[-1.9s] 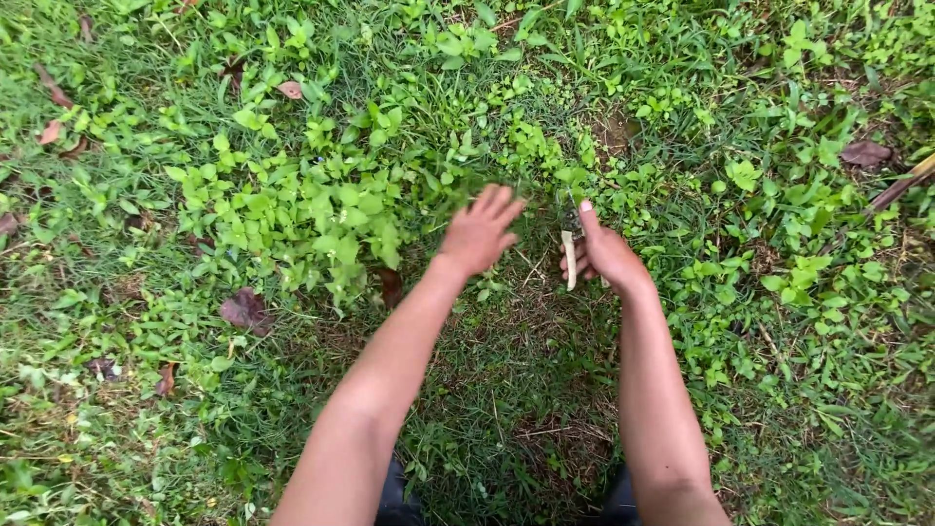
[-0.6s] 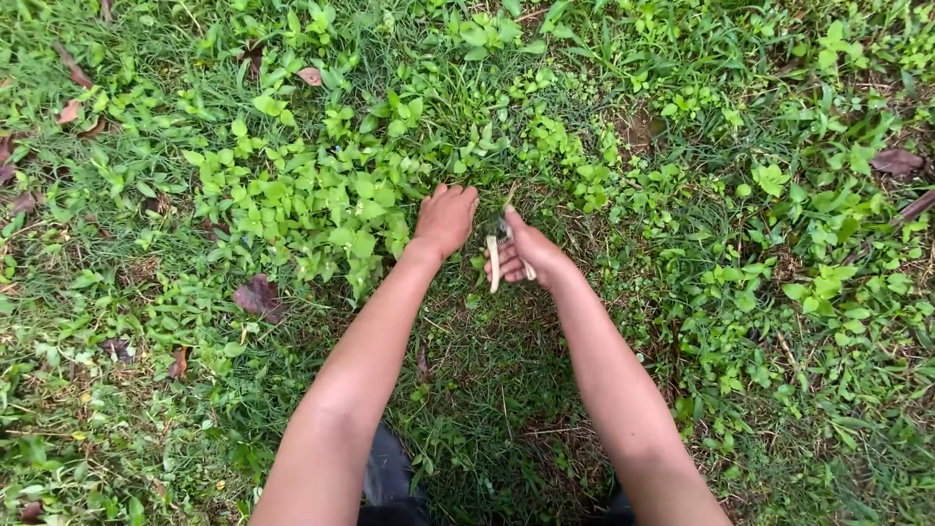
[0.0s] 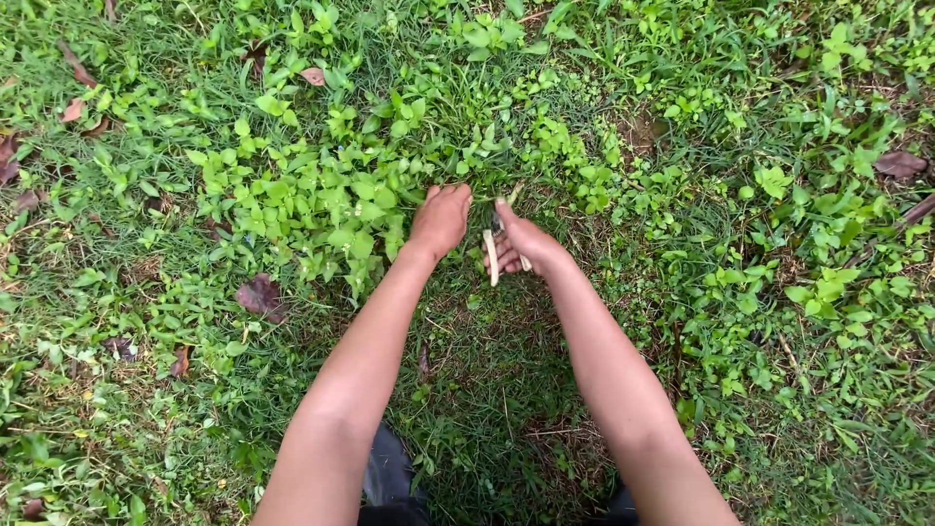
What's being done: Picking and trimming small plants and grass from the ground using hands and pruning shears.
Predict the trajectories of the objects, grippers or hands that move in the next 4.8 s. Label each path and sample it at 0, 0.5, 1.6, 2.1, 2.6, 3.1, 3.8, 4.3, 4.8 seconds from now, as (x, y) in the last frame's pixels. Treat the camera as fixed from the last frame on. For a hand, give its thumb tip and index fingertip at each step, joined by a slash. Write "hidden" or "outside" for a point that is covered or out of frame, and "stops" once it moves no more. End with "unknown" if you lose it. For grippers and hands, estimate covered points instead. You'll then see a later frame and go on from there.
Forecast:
pruning shears with cream handles: (495, 237) (494, 243) (512, 283) (563, 233) (508, 259) (499, 248) (493, 264) (488, 270) (467, 249)
bunch of leafy green weeds: (365, 222) (361, 219) (367, 216) (376, 221) (362, 222) (357, 222) (356, 219) (359, 224) (335, 222)
left hand: (465, 198)/(466, 200) (460, 196)/(463, 199) (439, 277)/(442, 270) (509, 258)/(533, 237) (458, 214)/(455, 208) (454, 217)/(455, 211) (450, 213)/(449, 210) (449, 221)/(462, 195) (420, 196)/(413, 197)
right hand: (502, 199)/(486, 250) (497, 207)/(486, 256) (499, 259)/(530, 302) (564, 196)/(561, 250) (501, 223)/(500, 270) (501, 214)/(501, 260) (494, 226)/(487, 275) (485, 233)/(486, 282) (461, 210)/(463, 261)

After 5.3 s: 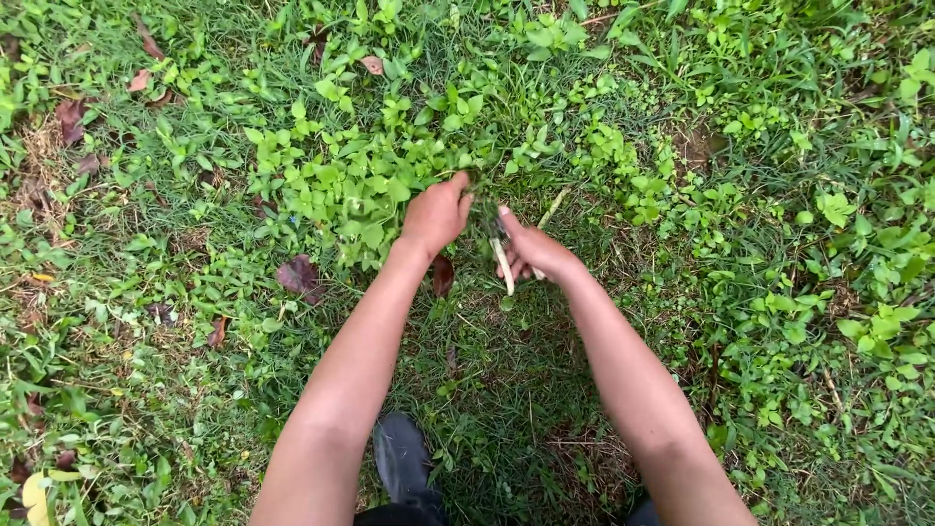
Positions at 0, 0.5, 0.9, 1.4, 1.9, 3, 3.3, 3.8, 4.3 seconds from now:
pruning shears with cream handles: (501, 245) (497, 200) (518, 275) (569, 230) (538, 241) (483, 230) (505, 242) (486, 234) (480, 253)
bunch of leafy green weeds: (370, 207) (374, 215) (385, 225) (384, 223) (340, 233) (359, 221) stops
left hand: (468, 197)/(462, 188) (467, 185)/(463, 184) (453, 280)/(456, 277) (527, 237)/(535, 209) (308, 276)/(289, 240) (444, 213)/(451, 197) (435, 218)/(446, 200) (437, 220)/(444, 204) (434, 220)/(440, 210)
right hand: (506, 205)/(498, 254) (489, 162)/(495, 220) (494, 245)/(528, 289) (573, 191)/(572, 247) (533, 208)/(542, 261) (481, 192)/(476, 241) (502, 201)/(500, 248) (479, 197)/(483, 241) (475, 217)/(474, 266)

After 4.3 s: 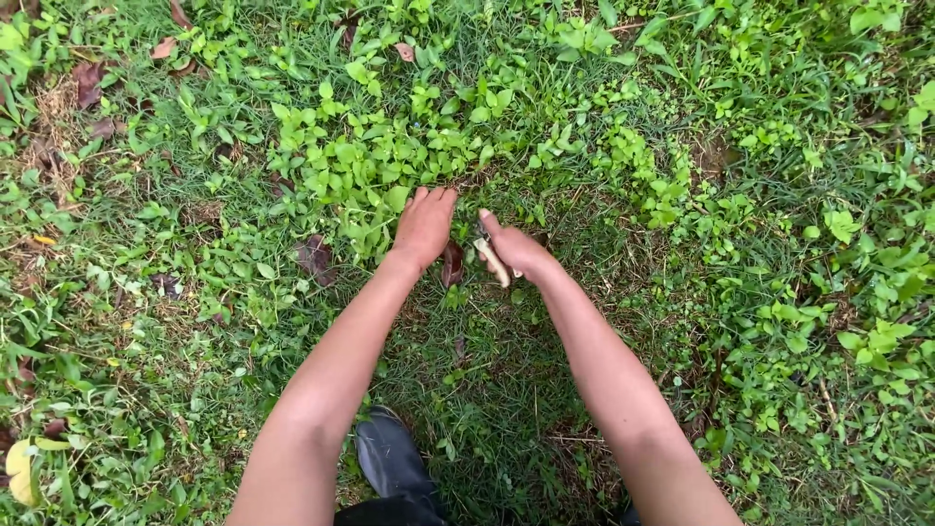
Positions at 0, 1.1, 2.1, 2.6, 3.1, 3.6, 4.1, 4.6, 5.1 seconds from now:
pruning shears with cream handles: (486, 248) (476, 227) (480, 272) (485, 289) (470, 280) (471, 252) (501, 254) (465, 218) (460, 228)
bunch of leafy green weeds: (368, 202) (365, 189) (365, 195) (364, 191) (364, 185) (359, 185) (370, 197) (359, 178) (356, 175)
left hand: (444, 211)/(450, 202) (442, 207)/(442, 203) (438, 228)/(442, 211) (440, 230)/(445, 209) (430, 210)/(426, 199) (423, 206)/(418, 190) (445, 207)/(425, 191) (430, 200)/(426, 192) (424, 200)/(424, 189)
right hand: (485, 212)/(479, 260) (475, 186)/(472, 237) (475, 238)/(481, 289) (490, 247)/(482, 301) (467, 249)/(471, 300) (466, 213)/(473, 263) (505, 217)/(497, 269) (460, 185)/(458, 226) (454, 190)/(458, 244)

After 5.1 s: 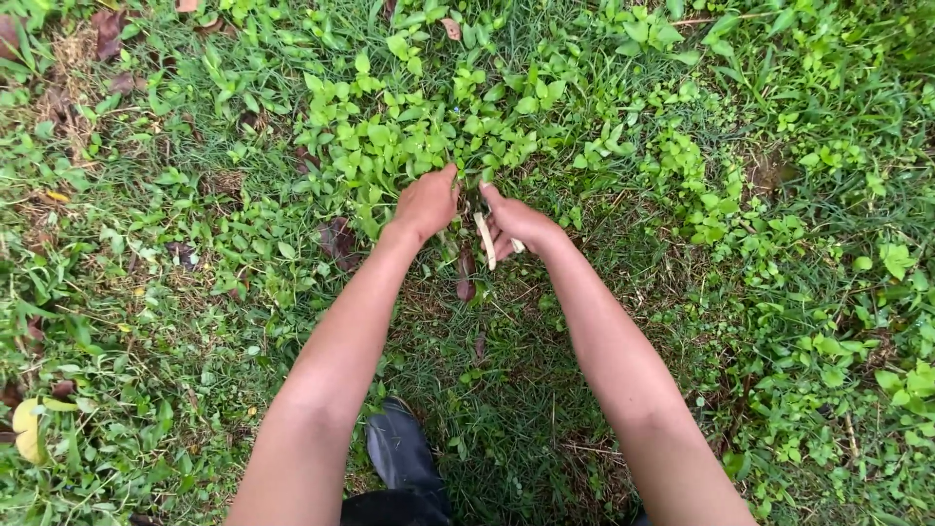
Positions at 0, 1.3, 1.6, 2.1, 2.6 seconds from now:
pruning shears with cream handles: (485, 222) (490, 245) (465, 213) (462, 214) (468, 255)
bunch of leafy green weeds: (389, 161) (375, 171) stops
left hand: (452, 190)/(452, 179) (437, 209)/(431, 197) (433, 210)/(430, 197) (430, 213)/(428, 196) (431, 212)/(426, 190)
right hand: (484, 183)/(481, 238) (493, 208)/(488, 257) (465, 174)/(460, 229) (467, 179)/(459, 230) (468, 217)/(465, 269)

